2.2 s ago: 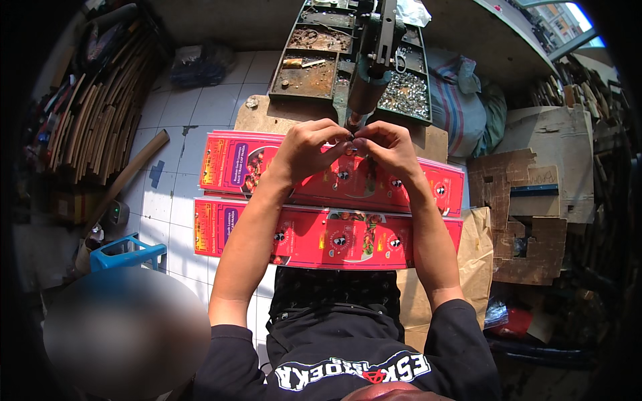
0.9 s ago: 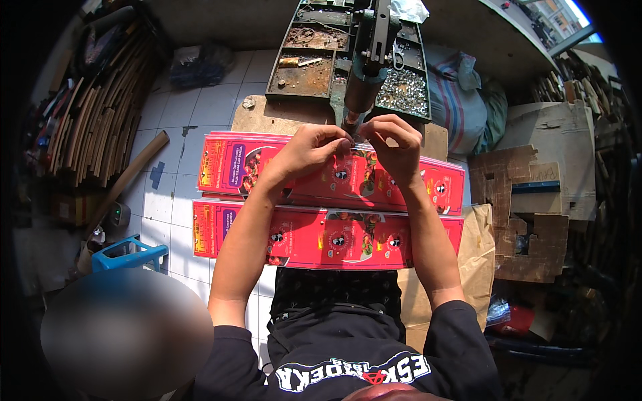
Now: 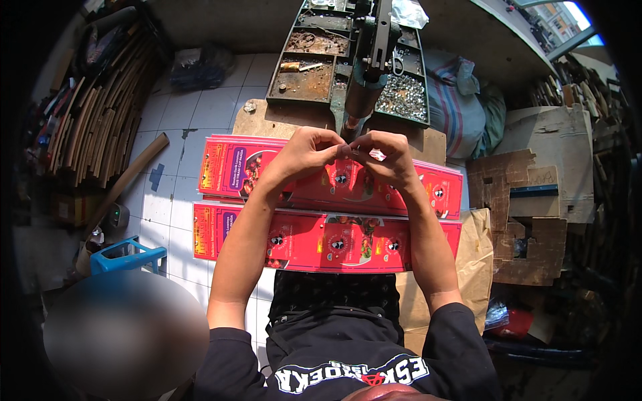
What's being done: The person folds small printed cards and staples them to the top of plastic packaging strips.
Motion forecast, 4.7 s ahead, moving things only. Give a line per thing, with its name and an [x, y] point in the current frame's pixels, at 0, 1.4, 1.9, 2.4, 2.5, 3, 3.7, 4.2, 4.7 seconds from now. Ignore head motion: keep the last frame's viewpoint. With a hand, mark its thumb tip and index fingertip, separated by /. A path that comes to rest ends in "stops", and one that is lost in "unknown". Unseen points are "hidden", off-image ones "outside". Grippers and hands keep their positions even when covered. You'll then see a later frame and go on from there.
small metal pin tool: hidden [414, 115] [400, 119] [437, 152] [445, 160] [481, 201] [489, 221] [493, 233] hidden
left hand: [345, 148]/[347, 151] [335, 128]/[337, 132] [320, 114]/[323, 107] [307, 228]/[302, 209] [316, 227]/[310, 208] [301, 200]/[302, 192] [199, 213]/[185, 207] [202, 211]/[189, 204] [190, 215]/[180, 207]
right hand: [354, 153]/[355, 145] [417, 115]/[418, 105] [402, 117]/[403, 113] [416, 98]/[419, 102] [432, 94]/[433, 96] [484, 211]/[482, 207] [466, 238]/[463, 239] [492, 243]/[490, 239] [471, 241]/[468, 240]

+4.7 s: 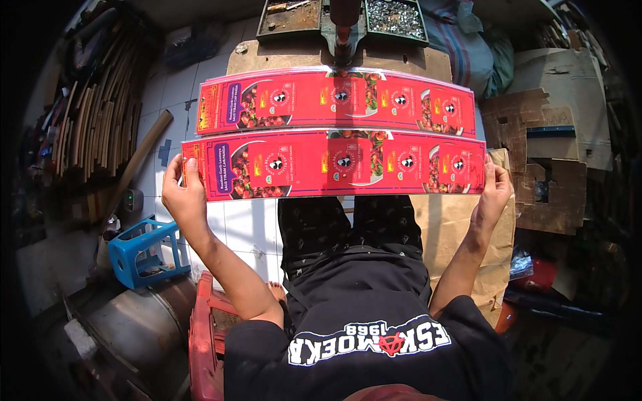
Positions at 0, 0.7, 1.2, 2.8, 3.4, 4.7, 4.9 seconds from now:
red printed packaging strip: [335, 163] [342, 165] [378, 202] [371, 194] stops
small metal pin tool: hidden hidden [519, 185] hidden [350, 139] [369, 154] [365, 153]
left hand: [189, 160]/[179, 156] [177, 184]/[156, 164] [286, 184]/[274, 139] [338, 160]/[338, 141] stops
right hand: [490, 163]/[487, 163] [539, 202]/[537, 193] [531, 186]/[530, 185] [374, 156]/[372, 138] [359, 150]/[359, 136] [369, 164]/[370, 146] [367, 164]/[368, 146]

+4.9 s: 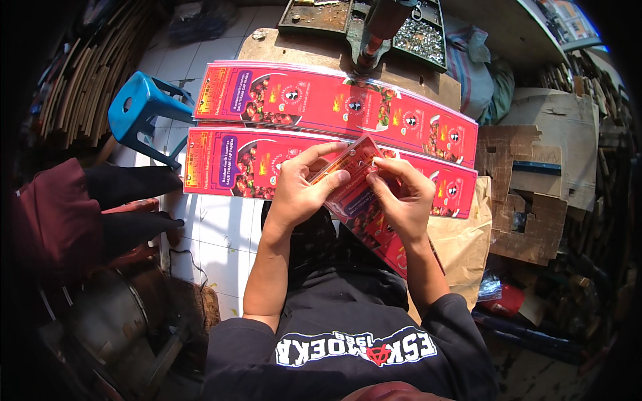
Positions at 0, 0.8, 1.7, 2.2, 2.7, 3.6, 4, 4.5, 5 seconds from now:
red printed packaging strip: [373, 211] [384, 206] [382, 207] [382, 207] [382, 208] [390, 213] [394, 211] [380, 212] [374, 209]
small metal pin tool: [372, 168] [359, 172] [358, 172] hidden hidden [398, 181] [412, 180] [406, 181] [394, 177]
left hand: [344, 175]/[343, 149] [345, 177]/[346, 154] [340, 177]/[343, 149] [340, 177]/[341, 150] [340, 178]/[342, 152] [329, 174]/[329, 174] [316, 196]/[317, 162] [326, 187]/[331, 166] [314, 189]/[324, 166]
right hand: [372, 179]/[377, 162] [364, 173]/[366, 163] [360, 176]/[362, 162] [360, 172]/[356, 163] [359, 173]/[357, 163] [396, 192]/[396, 177] [406, 194]/[406, 177] [395, 196]/[402, 178] [383, 186]/[392, 170]

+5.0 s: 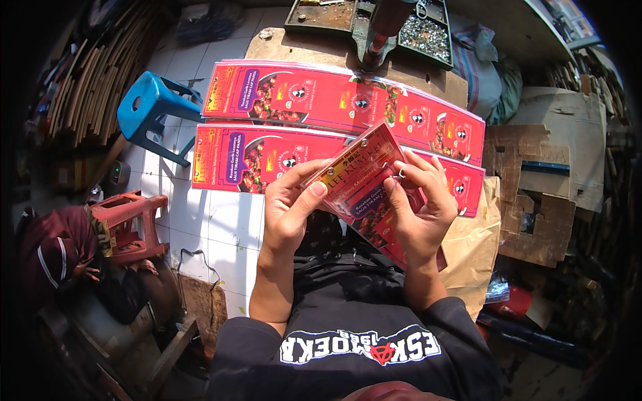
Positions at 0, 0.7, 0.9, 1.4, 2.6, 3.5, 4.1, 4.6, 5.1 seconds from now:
red printed packaging strip: [379, 205] [379, 220] [371, 219] [369, 224] [376, 235] [356, 138] [349, 100] stops
red printed packaging strip: [331, 158] [331, 158] [331, 158] [331, 158] [331, 158] [331, 158] [331, 158] [331, 158] [346, 170]
small metal pin tool: [399, 172] [409, 191] [400, 194] [390, 198] [390, 203] [468, 155] [495, 137] [491, 172] [498, 188]
left hand: [319, 184]/[330, 162] [296, 202]/[325, 195] [303, 203]/[312, 197] [295, 215]/[299, 212] [372, 260]/[381, 231] [206, 140]/[212, 118] [210, 112]/[180, 108] [195, 146]/[186, 132] [191, 166]/[189, 151]
right hand: [389, 182]/[397, 166] [401, 205]/[401, 187] [393, 207]/[391, 190] [383, 211]/[381, 197] [392, 216]/[391, 199] [513, 184]/[518, 175] [493, 141]/[496, 135] [489, 177]/[494, 171] [487, 195]/[493, 188]

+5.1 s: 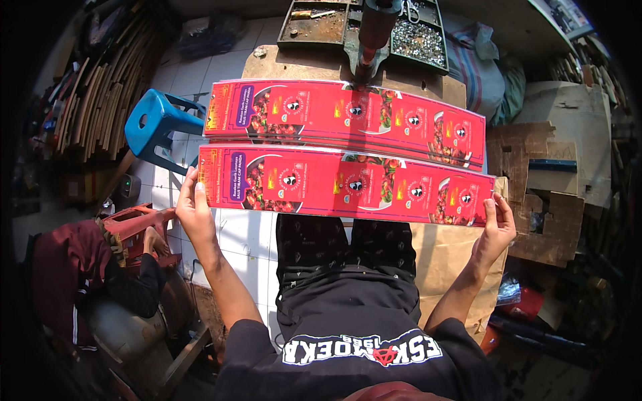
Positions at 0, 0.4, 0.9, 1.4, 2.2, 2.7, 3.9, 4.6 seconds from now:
red printed packaging strip: [345, 183] [346, 207] [346, 211] [367, 215] [333, 201] [333, 205] [353, 223] [373, 263]
small metal pin tool: [502, 192] [507, 205] [512, 220] [384, 183] [359, 153] hidden [372, 170] [379, 195]
left hand: [197, 184]/[195, 170] [187, 208]/[174, 194] [241, 202]/[228, 156] [340, 186]/[346, 148] [338, 184]/[346, 147] [338, 186]/[346, 147] [329, 172]/[337, 164] [335, 191]/[347, 181]
right hand: [490, 201]/[496, 193] [512, 222]/[519, 214] [509, 223]/[514, 219] [387, 188]/[391, 174] [364, 164]/[364, 153] [365, 164]/[358, 151] [369, 187]/[366, 170] [374, 217]/[368, 193]

